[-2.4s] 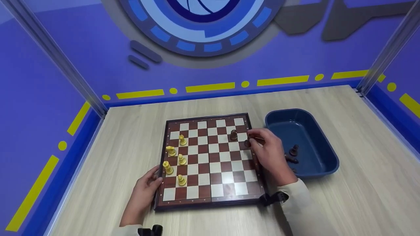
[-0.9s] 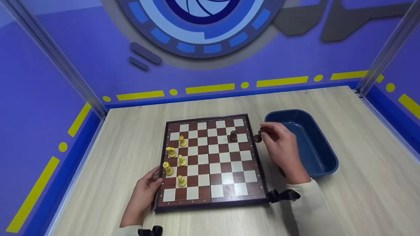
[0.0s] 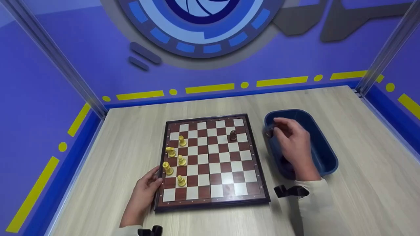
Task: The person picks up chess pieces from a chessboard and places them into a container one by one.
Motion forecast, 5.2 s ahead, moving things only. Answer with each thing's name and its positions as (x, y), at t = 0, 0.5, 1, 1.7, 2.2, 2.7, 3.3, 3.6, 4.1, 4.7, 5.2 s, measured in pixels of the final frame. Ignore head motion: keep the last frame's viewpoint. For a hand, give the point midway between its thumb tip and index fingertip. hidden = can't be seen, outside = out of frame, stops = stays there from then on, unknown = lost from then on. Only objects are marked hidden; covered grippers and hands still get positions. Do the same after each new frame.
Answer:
dark brown chess piece: (270, 132) (277, 132) (280, 132) (283, 133) hidden hidden hidden hidden hidden hidden hidden
right hand: (276, 126) (282, 125) (286, 125) (288, 127) (288, 128) (285, 128) (276, 129) (266, 127) (252, 125) (238, 129) (234, 133)

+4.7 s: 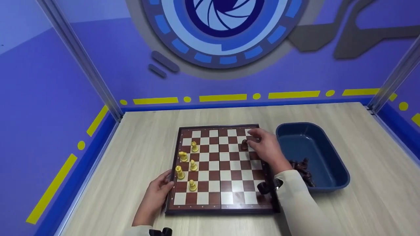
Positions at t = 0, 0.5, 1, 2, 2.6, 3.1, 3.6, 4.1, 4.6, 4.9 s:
dark brown chess pawn: (244, 145) (244, 145) (244, 145) (253, 140) (263, 138) (273, 135) (284, 135) (290, 138) (293, 142) (295, 142)
right hand: (250, 138) (245, 142) (244, 144) (255, 139) (264, 137) (277, 134) (287, 133) (293, 136) (296, 138) (296, 138)

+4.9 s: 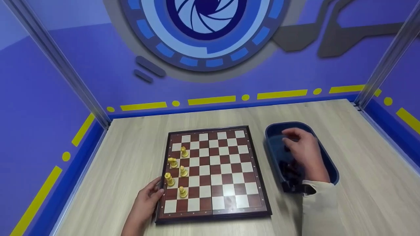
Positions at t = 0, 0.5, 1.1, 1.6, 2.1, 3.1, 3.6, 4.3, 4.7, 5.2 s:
right hand: (285, 138) (273, 139) (256, 142) (242, 147) (231, 154) (205, 172) (190, 186) (182, 192) stops

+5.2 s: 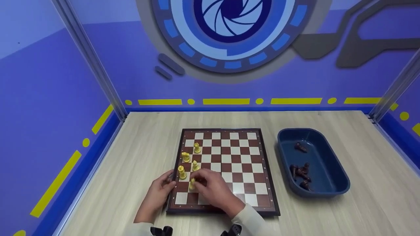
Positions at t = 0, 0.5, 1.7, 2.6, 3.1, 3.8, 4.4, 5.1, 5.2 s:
cream chess piece: (192, 184) (197, 180) (216, 170) (241, 156) (256, 149) (274, 145) (284, 144) (289, 148) (290, 149)
right hand: (194, 182) (196, 180) (218, 168) (244, 154) (260, 148) (278, 143) (288, 143) (292, 146) (292, 146)

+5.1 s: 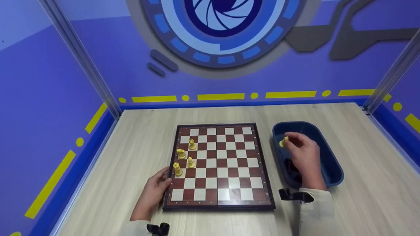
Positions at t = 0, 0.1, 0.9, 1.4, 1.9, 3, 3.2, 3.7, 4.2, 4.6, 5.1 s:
cream chess piece: (283, 142) (284, 142) (284, 145) (298, 148) (313, 151) stops
right hand: (286, 140) (287, 140) (288, 143) (288, 142) (281, 142) (249, 148) (241, 149) (226, 151) (215, 154) (208, 156) (201, 157)

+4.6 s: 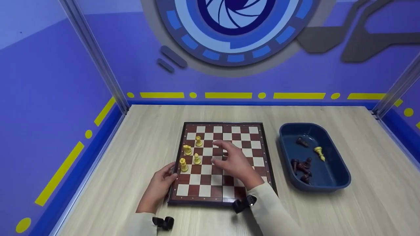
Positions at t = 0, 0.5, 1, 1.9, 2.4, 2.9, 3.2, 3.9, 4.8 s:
cream chess piece: (197, 159) (197, 159) (197, 159) (196, 160) (201, 160) (213, 153) (227, 148) (280, 136) (298, 136)
right hand: (215, 153) (208, 154) (200, 157) (197, 159) (202, 159) (215, 153) (229, 149) (284, 136) (302, 134)

